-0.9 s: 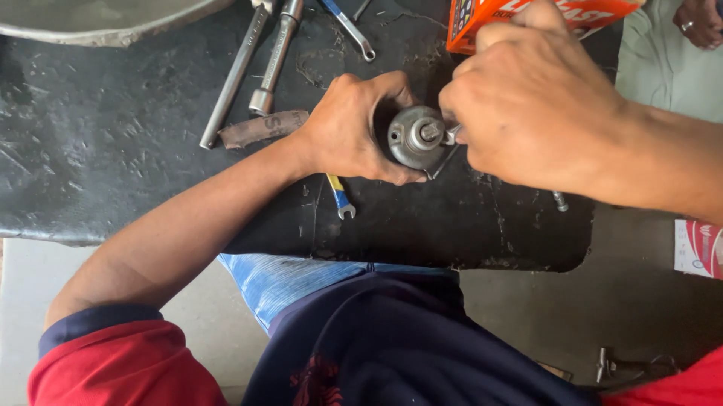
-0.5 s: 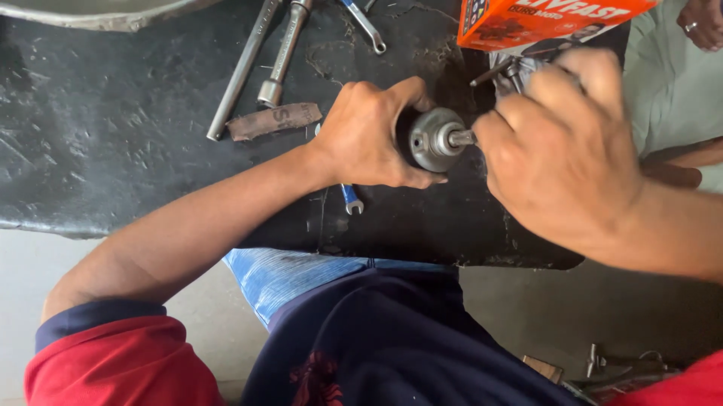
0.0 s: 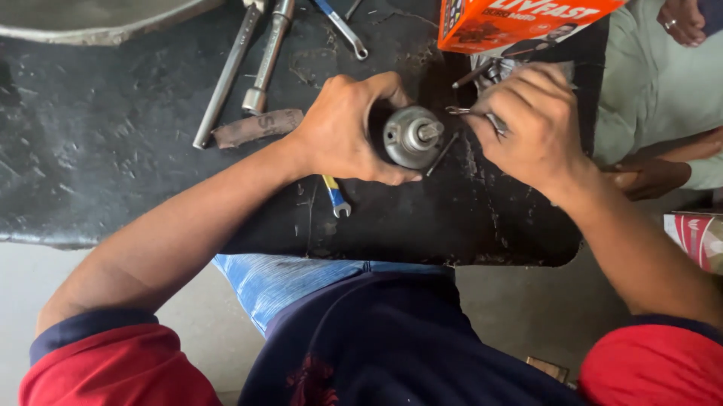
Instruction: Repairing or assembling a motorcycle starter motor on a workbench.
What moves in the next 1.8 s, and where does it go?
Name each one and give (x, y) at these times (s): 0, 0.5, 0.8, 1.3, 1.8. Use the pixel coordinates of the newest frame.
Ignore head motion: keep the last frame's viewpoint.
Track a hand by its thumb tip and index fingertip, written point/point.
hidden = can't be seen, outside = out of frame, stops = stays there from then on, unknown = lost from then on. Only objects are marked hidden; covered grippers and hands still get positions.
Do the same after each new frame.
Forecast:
small steel spanner: (483, 116) (480, 136) (471, 132) (470, 128) (470, 124)
right hand: (471, 115)/(487, 117) (439, 138)/(454, 127) (436, 135)/(449, 126) (439, 135)/(442, 129) (429, 138)/(442, 125)

